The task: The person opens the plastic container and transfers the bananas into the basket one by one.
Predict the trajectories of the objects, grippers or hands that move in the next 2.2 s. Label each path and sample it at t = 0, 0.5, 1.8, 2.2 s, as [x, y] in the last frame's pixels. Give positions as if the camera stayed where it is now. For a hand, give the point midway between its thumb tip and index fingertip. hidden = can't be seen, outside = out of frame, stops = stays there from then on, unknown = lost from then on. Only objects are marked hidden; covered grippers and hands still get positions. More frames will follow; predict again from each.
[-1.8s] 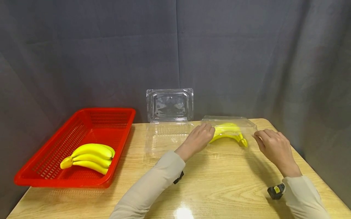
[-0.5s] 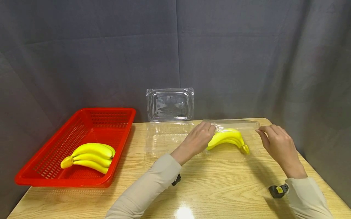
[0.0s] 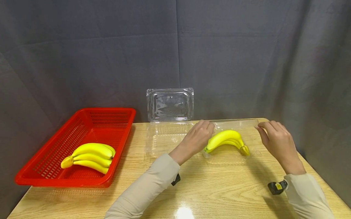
left hand: [209, 129] [211, 126] [203, 121] unknown
right hand: [254, 126] [253, 124] [251, 119] unknown

